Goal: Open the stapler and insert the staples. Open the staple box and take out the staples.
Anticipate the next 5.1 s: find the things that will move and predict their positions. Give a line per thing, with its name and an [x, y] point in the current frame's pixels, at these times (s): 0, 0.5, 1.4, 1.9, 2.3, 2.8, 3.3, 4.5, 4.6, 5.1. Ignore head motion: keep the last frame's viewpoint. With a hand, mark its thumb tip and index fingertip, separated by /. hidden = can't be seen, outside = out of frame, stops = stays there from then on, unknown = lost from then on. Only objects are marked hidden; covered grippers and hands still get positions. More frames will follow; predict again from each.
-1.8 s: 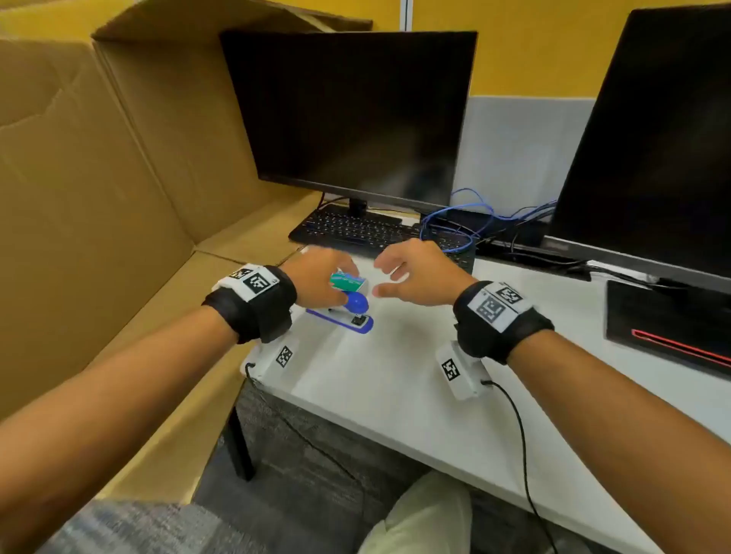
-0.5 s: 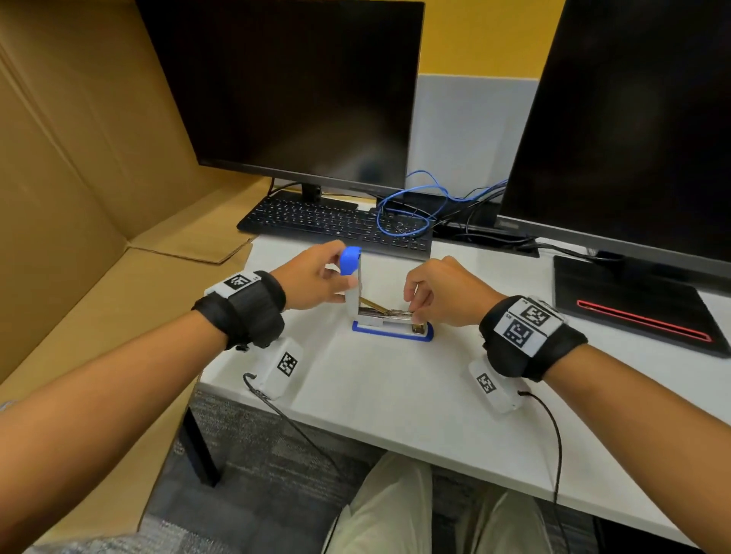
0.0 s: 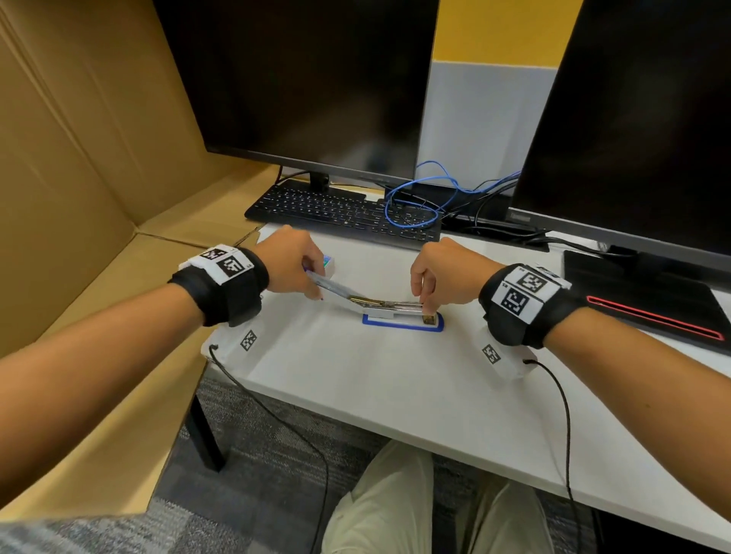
small green and white staple box: [328, 265] [328, 265] [320, 261] [352, 267] [378, 261] [384, 276] stops
left hand: [324, 293]/[323, 282] [331, 308]/[320, 295] [321, 264]/[320, 246] [356, 269]/[346, 249] [385, 290]/[379, 240] [383, 273]/[382, 251] [377, 240]/[377, 247] [383, 281]/[389, 271] [384, 281]/[393, 269] [381, 280]/[373, 261]
right hand: [426, 309]/[422, 297] [425, 308]/[419, 296] [417, 296]/[418, 281] [416, 297]/[420, 282] [418, 293]/[424, 279] [416, 280]/[421, 268] [387, 263]/[390, 244] [420, 260]/[398, 254] [420, 261]/[398, 254] [420, 257]/[393, 256]

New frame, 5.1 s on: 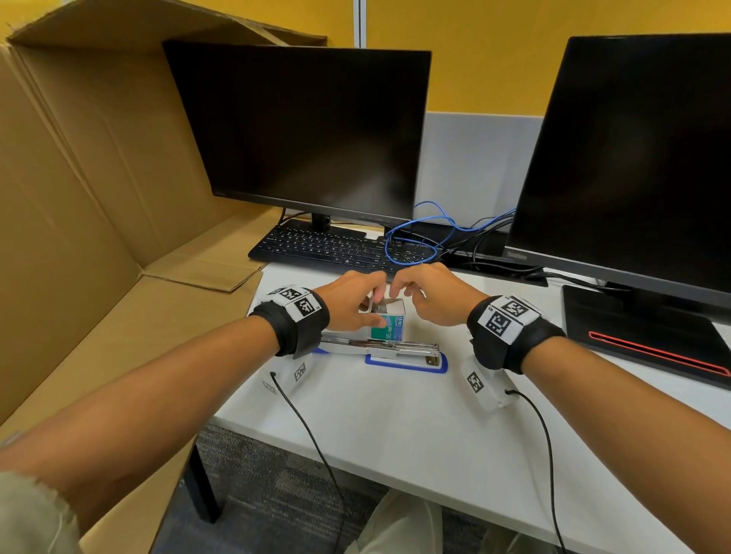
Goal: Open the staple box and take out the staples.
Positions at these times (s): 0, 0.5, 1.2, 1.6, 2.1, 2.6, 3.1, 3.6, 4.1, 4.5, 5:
strip of metal staples: hidden hidden hidden hidden hidden hidden hidden [386, 284] [407, 261] [393, 264] [399, 267]
left hand: [383, 321]/[375, 302] [381, 321]/[359, 313] [380, 317]/[381, 293] [381, 320]/[379, 294] [379, 317]/[378, 293] [382, 320]/[378, 297] [382, 319]/[380, 295] [381, 283]/[383, 278] [356, 277]/[358, 272] [371, 298]/[379, 261] [374, 300]/[375, 275]
right hand: [420, 297]/[394, 296] [420, 294]/[401, 302] [406, 293]/[395, 294] [389, 309]/[387, 324] [394, 304]/[390, 318] [388, 308]/[383, 312] [390, 298]/[389, 303] [393, 286]/[390, 287] [419, 261]/[415, 266] [405, 265]/[399, 270] [409, 269]/[403, 273]

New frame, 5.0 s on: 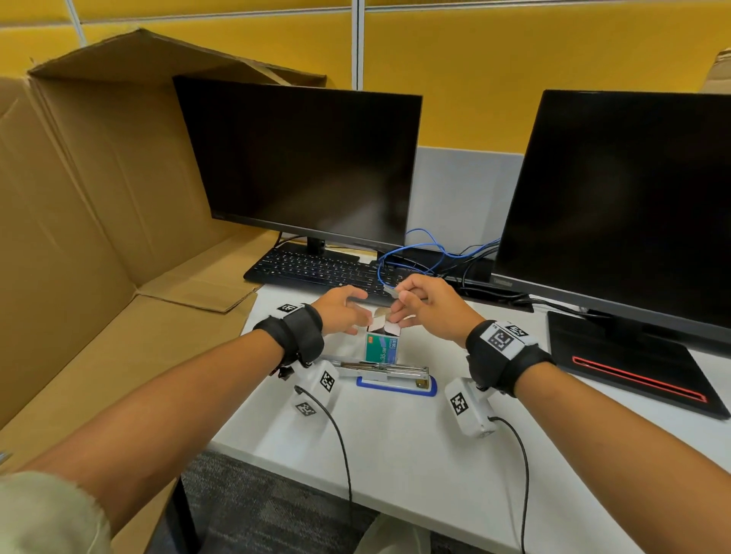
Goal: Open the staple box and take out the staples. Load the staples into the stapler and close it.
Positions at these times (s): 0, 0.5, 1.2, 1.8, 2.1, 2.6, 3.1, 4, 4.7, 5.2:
small green and white staple box: [383, 344] [384, 343] [385, 348] [385, 345] [362, 330] stops
strip of metal staples: [391, 291] [393, 297] [397, 302] [391, 314] [394, 324] [394, 342] [395, 361] stops
left hand: [366, 323]/[367, 299] [379, 325]/[386, 301] [379, 326]/[383, 316] [384, 340]/[383, 334] [362, 318]/[361, 311] [392, 344]/[390, 332] [389, 363]/[392, 356] [391, 374]/[396, 363] stops
right hand: [401, 294]/[395, 297] [404, 296]/[399, 297] [410, 297]/[395, 284] [402, 312]/[395, 308] [411, 318]/[393, 317] [397, 344]/[393, 340] [399, 364]/[398, 357] [402, 373]/[403, 364] [402, 374]/[404, 363] [401, 364]/[404, 360]

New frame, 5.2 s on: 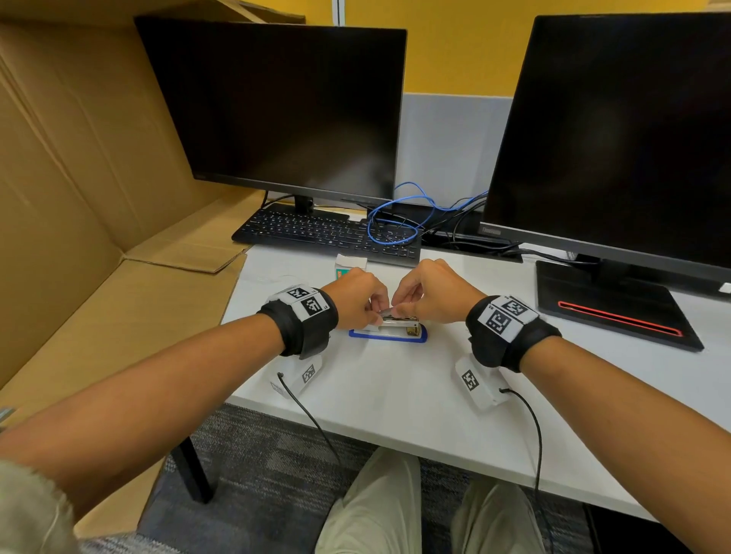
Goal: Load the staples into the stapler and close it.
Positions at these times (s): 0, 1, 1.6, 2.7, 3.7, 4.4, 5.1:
blue and white stapler: [387, 330] [387, 330] [387, 330] [387, 330] [387, 324] [393, 318] [397, 319]
left hand: [381, 320]/[382, 312] [382, 318]/[381, 315] [383, 318]/[380, 316] [379, 323]/[379, 316] [350, 324]/[352, 301] [386, 313]/[378, 292] [393, 323]/[390, 307]
right hand: [391, 312]/[394, 309] [400, 317]/[401, 312] [398, 319]/[399, 315] [408, 321]/[404, 323] [415, 315]/[410, 318] [416, 322]/[412, 324] [411, 334]/[402, 293]

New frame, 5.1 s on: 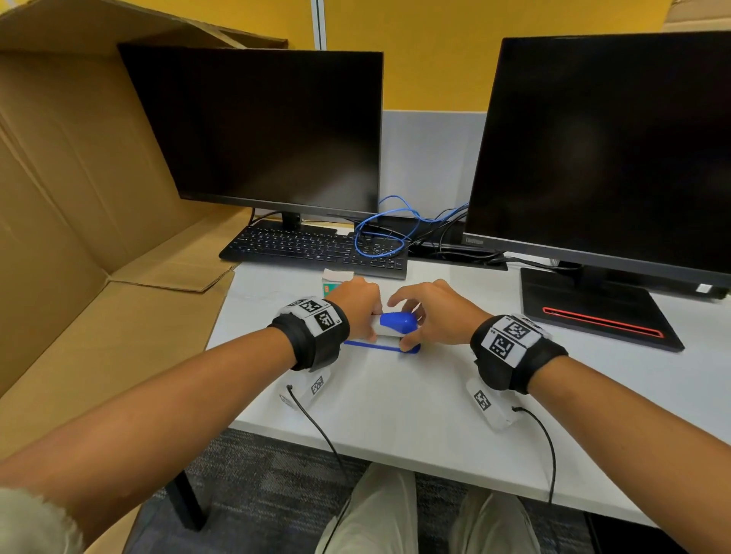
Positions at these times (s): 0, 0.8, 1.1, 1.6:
blue and white stapler: [385, 331] [382, 332] [374, 327] [320, 313]
small green and white staple box: [336, 282] [339, 292] [337, 292] [304, 284]
left hand: [380, 336]/[377, 319] [345, 274]/[350, 254] [327, 291]/[333, 279] [295, 287]/[305, 280]
right hand: [398, 345]/[388, 305] [394, 326]/[388, 311] [386, 321]/[380, 307] [328, 303]/[325, 295]

